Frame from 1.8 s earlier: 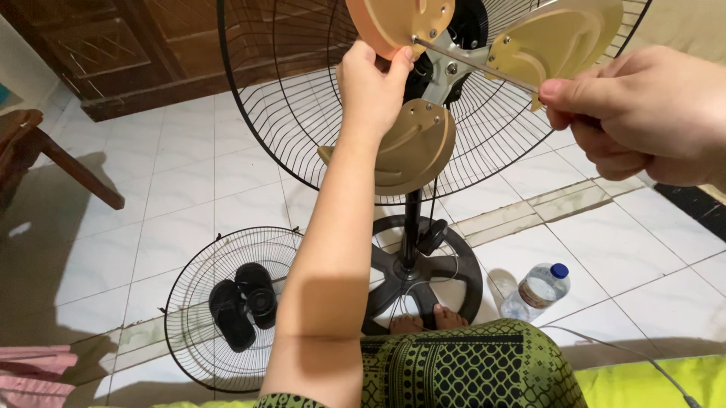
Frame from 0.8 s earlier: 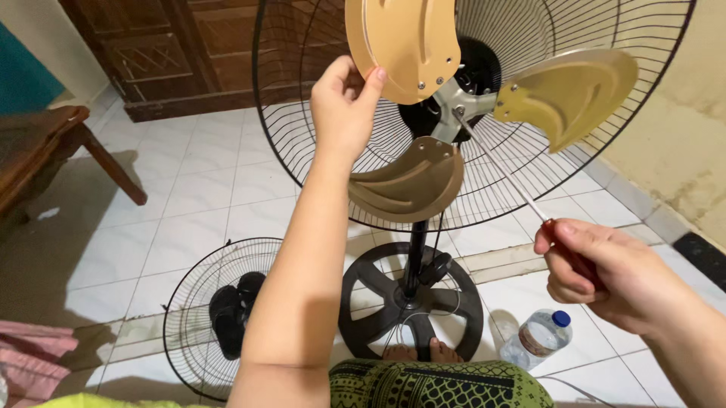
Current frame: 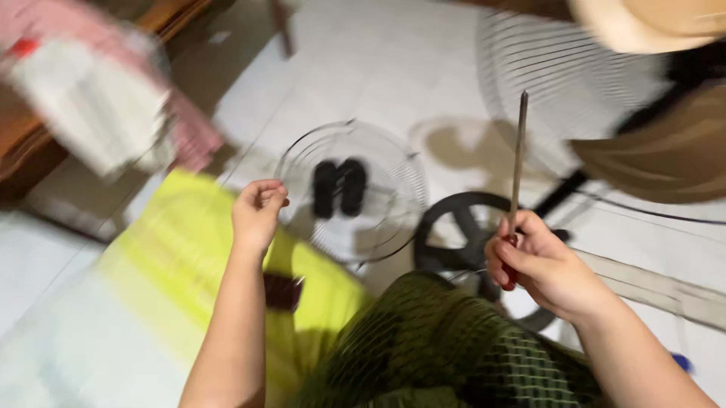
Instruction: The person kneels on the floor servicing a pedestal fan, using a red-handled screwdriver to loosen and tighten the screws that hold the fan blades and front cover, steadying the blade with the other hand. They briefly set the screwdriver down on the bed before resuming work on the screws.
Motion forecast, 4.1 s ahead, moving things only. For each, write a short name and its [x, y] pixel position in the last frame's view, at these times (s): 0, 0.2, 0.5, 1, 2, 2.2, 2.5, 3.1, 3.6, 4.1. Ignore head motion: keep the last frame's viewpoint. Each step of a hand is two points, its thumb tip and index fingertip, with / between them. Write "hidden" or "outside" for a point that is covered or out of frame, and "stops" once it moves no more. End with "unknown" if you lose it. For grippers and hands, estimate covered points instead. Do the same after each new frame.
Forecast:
red-handled screwdriver: [516, 193] [385, 209] [342, 238] [356, 226] [347, 224] [353, 224] [363, 222] [472, 206] outside outside
gold three-blade fan rotor: [675, 85] [675, 85] [675, 85] [675, 85] [675, 85] [675, 85] [675, 85] [675, 85] outside outside
small silver screw: hidden hidden hidden hidden [321, 250] [348, 252] [398, 248] [546, 237] outside outside
left hand: [284, 189]/[281, 184] [229, 276]/[232, 272] [264, 297]/[269, 293] [293, 294]/[297, 291] [317, 257]/[318, 250] [334, 257]/[338, 248] [340, 263]/[348, 248] [399, 214]/[400, 204] outside outside
right hand: [503, 244]/[502, 236] [394, 242]/[395, 246] [346, 262]/[346, 263] [360, 252]/[358, 253] [351, 247]/[342, 250] [355, 244]/[352, 254] [362, 254]/[360, 255] [448, 247]/[450, 240] outside outside

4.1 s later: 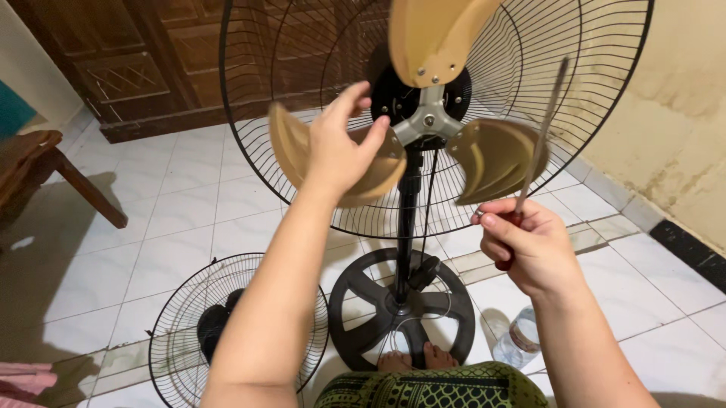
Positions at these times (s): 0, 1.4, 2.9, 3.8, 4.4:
red-handled screwdriver: [533, 164] [440, 38] [436, 35] [514, 88] [507, 82]
gold three-blade fan rotor: [429, 119] [424, 114] [427, 108] [431, 104] [431, 101]
small silver screw: [479, 212] [404, 72] [407, 65] [413, 50] [412, 45]
left hand: [383, 123]/[367, 89] [401, 88]/[396, 75] [404, 73]/[401, 66] [411, 65]/[407, 59] [412, 60]/[408, 55]
right hand: [492, 217]/[489, 209] [413, 72]/[414, 72] [419, 65]/[426, 67] [543, 107]/[549, 82] [530, 98]/[537, 77]

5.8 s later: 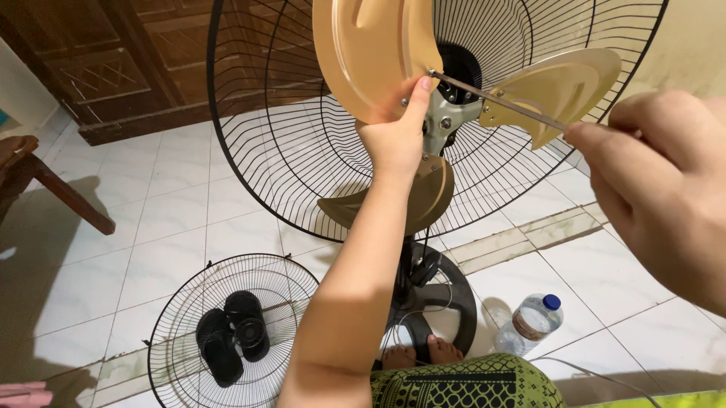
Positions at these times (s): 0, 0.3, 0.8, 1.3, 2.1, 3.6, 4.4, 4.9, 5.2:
red-handled screwdriver: [542, 118] [547, 114] [544, 124] [549, 121] [542, 132] [531, 143] [535, 135] [533, 143] [534, 146]
small silver screw: [430, 73] [430, 73] [428, 79] [427, 82] [425, 86] [425, 90] [424, 94] stops
left hand: [425, 83]/[421, 77] [415, 90]/[413, 84] [412, 98]/[412, 95] [409, 99]/[408, 95] [408, 101]/[409, 99] [409, 105]/[408, 100] stops
right hand: [603, 152]/[577, 126] [597, 142]/[610, 84] [597, 152]/[617, 111] [592, 151]/[630, 102] [588, 183]/[568, 157] [580, 191]/[571, 169] [595, 179]/[599, 151] [583, 184]/[598, 160] [583, 186]/[595, 186]

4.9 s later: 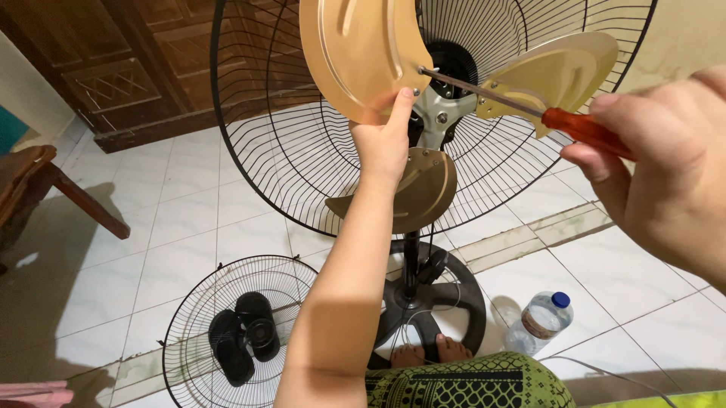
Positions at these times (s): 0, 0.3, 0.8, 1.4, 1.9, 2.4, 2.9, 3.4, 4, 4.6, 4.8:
red-handled screwdriver: [531, 111] [531, 111] [533, 117] [536, 107] [536, 102] [536, 109] [531, 108] [547, 90] [523, 106] [573, 122] [564, 145]
small silver screw: [421, 69] hidden hidden [417, 77] hidden [410, 88] [403, 87] [416, 67] [419, 65] [415, 74] [415, 74]
left hand: [407, 91]/[409, 89] [407, 91]/[408, 88] [408, 92]/[408, 90] [408, 92]/[409, 86] [410, 93]/[410, 88] [409, 91]/[409, 87] [411, 90]/[413, 81] [413, 80]/[413, 75] [404, 79]/[404, 75] [354, 82]/[342, 74] [337, 89]/[329, 80]
right hand: [583, 151]/[595, 120] [583, 151]/[592, 143] [587, 147]/[600, 159] [581, 143]/[589, 111] [591, 131]/[602, 102] [603, 144]/[567, 109] [555, 128]/[591, 129] [569, 93]/[591, 114] [543, 102]/[553, 145] [638, 127]/[613, 177] [631, 155]/[600, 194]

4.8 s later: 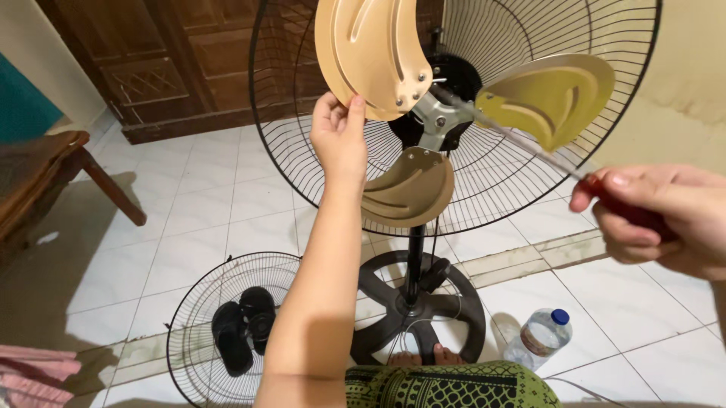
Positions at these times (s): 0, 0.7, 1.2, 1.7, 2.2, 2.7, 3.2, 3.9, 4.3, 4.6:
red-handled screwdriver: [556, 162] [445, 192] [293, 294] [265, 378] [264, 382] [265, 371] [280, 370] [333, 301] [559, 161] [679, 84]
gold three-blade fan rotor: [440, 121] [454, 95] stops
small silver screw: hidden hidden hidden hidden hidden outside outside [391, 287] [466, 208] [562, 133]
left hand: [357, 97]/[350, 89] [337, 176]/[313, 170] [201, 391]/[199, 375] outside outside outside outside/[255, 400] [280, 386]/[276, 366] [363, 234]/[360, 211] [458, 85]/[425, 36]
right hand: [614, 175]/[585, 208] [497, 209]/[470, 230] [314, 333]/[324, 329] outside/[291, 406] outside outside outside/[268, 405] [315, 366]/[314, 360] [477, 216]/[477, 209] [575, 140]/[573, 137]

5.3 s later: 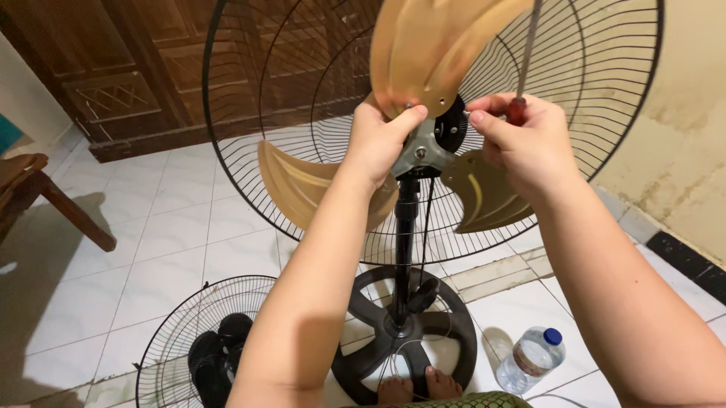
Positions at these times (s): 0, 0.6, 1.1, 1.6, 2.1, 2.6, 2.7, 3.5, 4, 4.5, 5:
red-handled screwdriver: [523, 74] [452, 69] [443, 65] [446, 66] [435, 74] [358, 124] [358, 141] [362, 156] [416, 124] [535, 168] [516, 177]
small silver screw: [466, 111] [410, 103] [405, 103] [407, 105] [407, 104] [404, 104] [403, 102] [406, 104] [408, 106] stops
left hand: [421, 110]/[418, 103] [395, 121]/[394, 119] [396, 114]/[391, 110] [399, 112]/[394, 107] [398, 112]/[395, 108] [398, 112]/[390, 105] [398, 112]/[391, 107] [397, 110]/[394, 108] [400, 111]/[396, 107] stops
right hand: [475, 114]/[474, 110] [416, 103]/[418, 99] [412, 103]/[415, 99] [413, 103]/[420, 100] [417, 108]/[420, 105] [413, 115]/[412, 101] [408, 114]/[409, 101] [410, 110]/[408, 102] [439, 173]/[462, 147] [583, 208]/[585, 175] [556, 209]/[559, 181]

